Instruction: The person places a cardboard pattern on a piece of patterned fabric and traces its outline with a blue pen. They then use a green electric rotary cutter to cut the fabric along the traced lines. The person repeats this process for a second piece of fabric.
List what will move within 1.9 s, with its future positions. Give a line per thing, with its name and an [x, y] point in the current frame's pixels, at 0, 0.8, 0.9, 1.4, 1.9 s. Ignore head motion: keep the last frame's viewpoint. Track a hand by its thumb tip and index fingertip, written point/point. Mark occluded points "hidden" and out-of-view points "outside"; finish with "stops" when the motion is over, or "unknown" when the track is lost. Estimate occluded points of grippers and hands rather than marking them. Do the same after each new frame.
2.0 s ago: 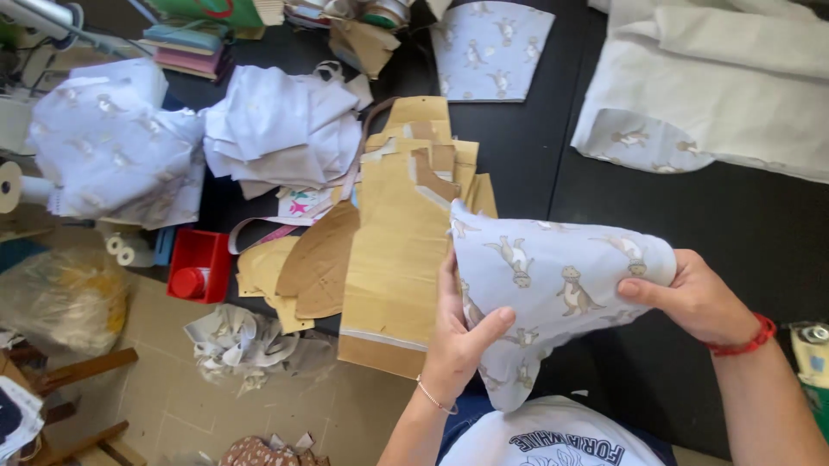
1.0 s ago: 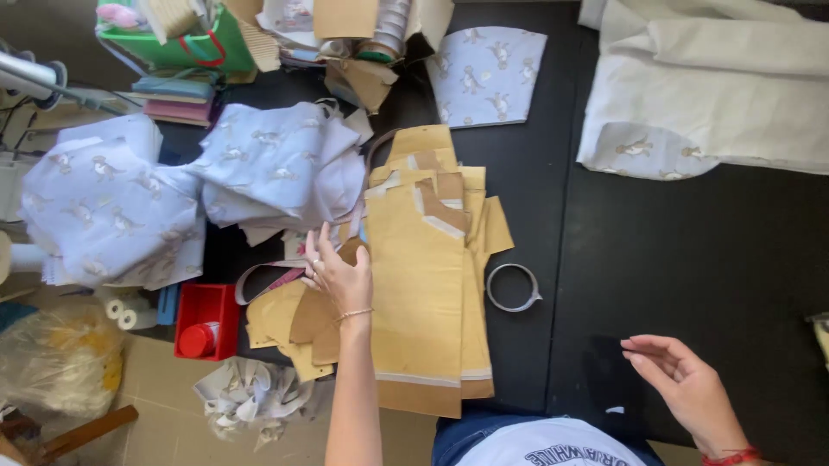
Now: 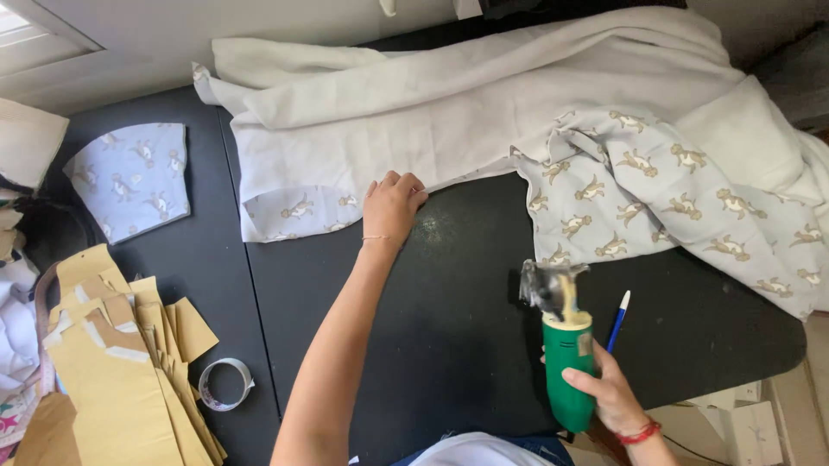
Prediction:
green electric rotary cutter: [567, 352] [532, 252] [528, 277] [453, 390] [462, 354]
long printed fabric scrap: [308, 211] [320, 217] [314, 218] outside outside
large dinosaur-print fabric with white backing: [544, 116] [495, 109] stops
left hand: [422, 192]/[417, 192] [403, 235]/[395, 237] [391, 254]/[383, 253] outside outside
right hand: [559, 366]/[556, 337] [515, 262]/[547, 240] [513, 281]/[545, 257] [481, 375]/[506, 345] [485, 345]/[511, 324]

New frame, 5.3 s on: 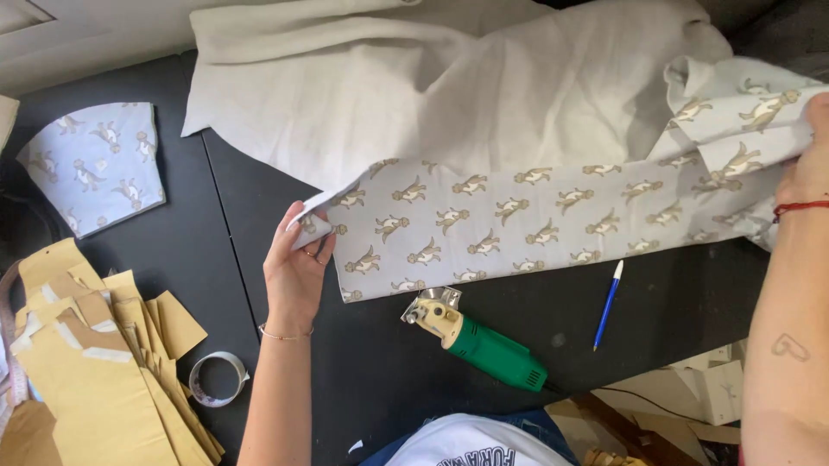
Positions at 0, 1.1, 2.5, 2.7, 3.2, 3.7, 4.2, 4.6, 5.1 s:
large dinosaur-print fabric with white backing: [505, 149] [463, 123] [368, 150] [368, 150] [368, 150] [368, 150] [368, 150] [519, 106] [497, 110]
blue pen: [607, 306] [607, 306] hidden [438, 351] [366, 400] [362, 415] [577, 243] [581, 232] [502, 351]
yellow cardboard bodice pattern: [84, 395] [84, 395] [84, 395] [103, 429] outside [161, 315] [477, 208] stops
left hand: [296, 224]/[300, 205] [235, 145]/[185, 137] [181, 424]/[139, 418] [164, 431]/[85, 448] outside [152, 405]/[144, 394] [382, 250]/[343, 233] [356, 261]/[343, 250] [349, 256]/[340, 250]
right hand: [809, 96]/[815, 95] [521, 198]/[526, 166] [511, 269]/[517, 273] [389, 328]/[399, 338] [316, 383]/[327, 390] [329, 396]/[329, 338] [563, 220]/[596, 183] [581, 213]/[597, 184] [482, 343]/[481, 309]

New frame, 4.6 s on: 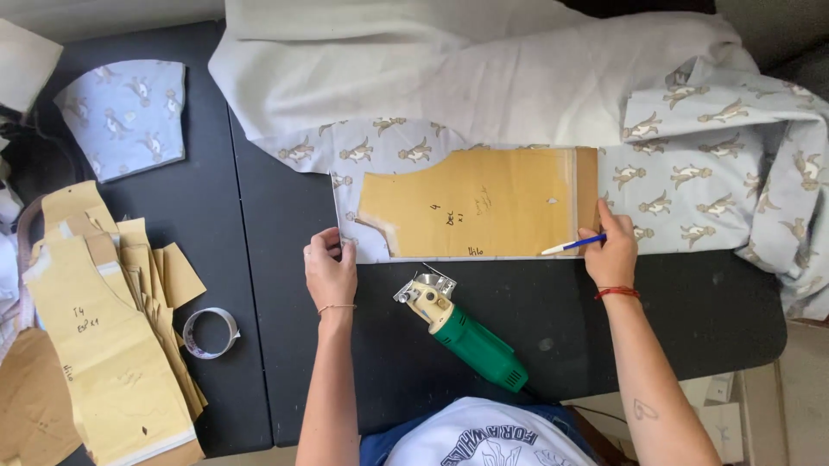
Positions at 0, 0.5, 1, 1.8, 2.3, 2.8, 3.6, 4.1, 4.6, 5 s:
large dinosaur-print fabric with white backing: [531, 110] [510, 112] [530, 117] [513, 121] stops
blue pen: [576, 243] [477, 347] [619, 237] [632, 242] [574, 246] [578, 254] [584, 256] [414, 219] [371, 206] [368, 185]
yellow cardboard bodice pattern: [479, 203] [479, 203] [479, 203] [479, 203] [471, 206] [473, 208] [467, 213] [476, 208] [460, 202] [449, 202]
left hand: [350, 242]/[338, 230] [343, 236]/[336, 229] [346, 233]/[342, 229] [342, 250]/[330, 244] [384, 244]/[363, 239] [385, 247]/[370, 245] [477, 261]/[460, 212] [462, 266]/[463, 254] [456, 264]/[467, 255] [449, 262]/[455, 256]
right hand: [579, 225]/[599, 198] [459, 337]/[463, 304] [627, 230]/[632, 226] [648, 228]/[654, 231] [568, 235]/[590, 223] [574, 241]/[591, 226] [577, 244]/[587, 227] [385, 240]/[385, 233] [352, 238]/[360, 234] [337, 213]/[340, 209]

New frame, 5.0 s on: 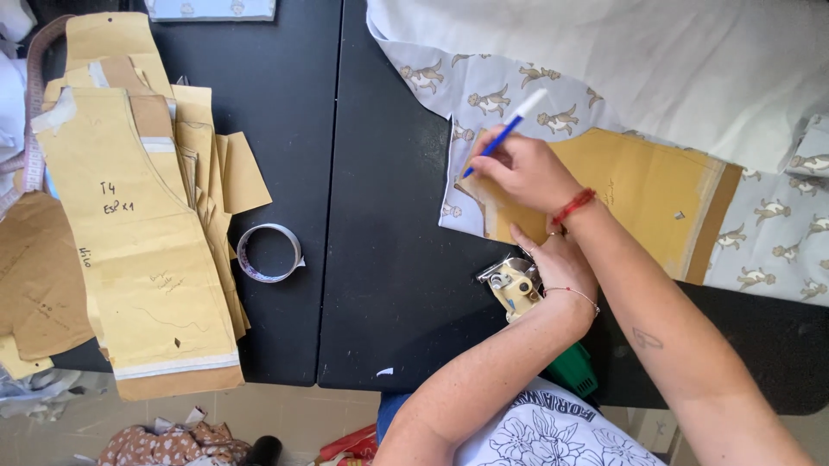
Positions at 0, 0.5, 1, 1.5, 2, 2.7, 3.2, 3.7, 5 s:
green electric rotary cutter: [531, 304] [531, 304] [531, 304] [531, 304] [531, 304] [531, 304] [531, 304] [531, 304] [546, 325]
blue pen: [503, 135] [537, 104] [577, 148] [662, 136] [807, 196] [733, 363] [752, 348] stops
yellow cardboard bodice pattern: [609, 188] [617, 198] [624, 197] [630, 196] [652, 201] [655, 219] outside outside hidden
left hand: [575, 253]/[576, 247] [580, 249]/[583, 223] [580, 255]/[585, 225] [596, 262]/[607, 203] [599, 264]/[611, 204] [669, 279]/[697, 245] outside outside [571, 396]/[582, 381]
right hand: [474, 162]/[476, 158] [497, 124]/[500, 118] [555, 144]/[554, 135] [644, 130]/[642, 127] [803, 182]/[801, 179] [751, 348]/[753, 339] [808, 455]/[761, 422] outside [555, 366]/[587, 338]

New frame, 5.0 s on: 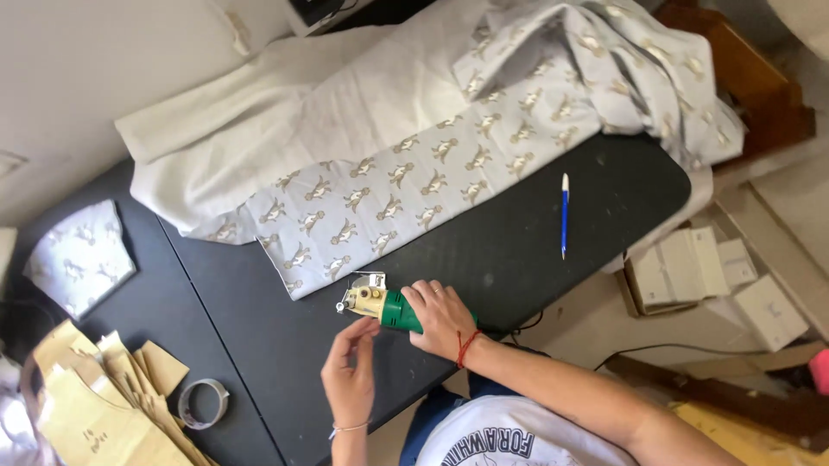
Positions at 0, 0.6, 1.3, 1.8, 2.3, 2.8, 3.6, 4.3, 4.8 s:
green electric rotary cutter: [395, 308] [546, 246] [521, 208] [494, 165] [500, 128] [497, 87] [435, 106] [378, 136] [355, 129]
left hand: [365, 337]/[368, 323] [456, 229]/[453, 199] [467, 219]/[462, 184] [466, 216]/[459, 181] [462, 212]/[455, 180] [457, 209]/[450, 181] [457, 215]/[448, 186] [417, 221]/[410, 201] [332, 250]/[325, 232]
right hand: [414, 329]/[405, 294] [518, 254]/[544, 237] [486, 209]/[520, 199] [459, 167]/[492, 156] [476, 136]/[490, 118] [508, 98]/[482, 86] [444, 117]/[424, 105] [387, 152]/[368, 133] [365, 133]/[346, 132]

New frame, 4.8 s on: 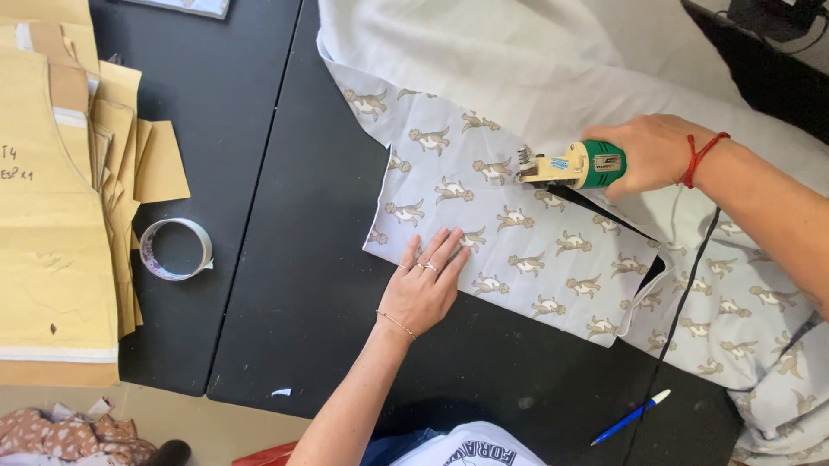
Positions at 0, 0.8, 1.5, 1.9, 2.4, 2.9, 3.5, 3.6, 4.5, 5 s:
green electric rotary cutter: [596, 164] [527, 178] [424, 147] [469, 323] [403, 351] [413, 323] [431, 258] [426, 251] [350, 285] [366, 251]
small printed fabric scrap: hidden hidden hidden hidden hidden hidden [374, 238] [371, 238] [329, 209] [330, 213]
left hand: [456, 272]/[470, 248] [452, 275]/[467, 248] [451, 279]/[464, 252] [372, 289]/[369, 255] [368, 301]/[368, 264] [368, 299]/[368, 261] [365, 297]/[363, 263] [353, 284]/[354, 256] [311, 236]/[316, 226] [307, 240]/[305, 236]
right hand: [612, 196]/[588, 159] [538, 217]/[526, 160] [418, 194]/[440, 146] [442, 347]/[474, 306] [366, 344]/[416, 341] [373, 315]/[425, 305] [394, 283]/[436, 246] [392, 279]/[434, 242] [323, 252]/[382, 277] [341, 209]/[401, 242]

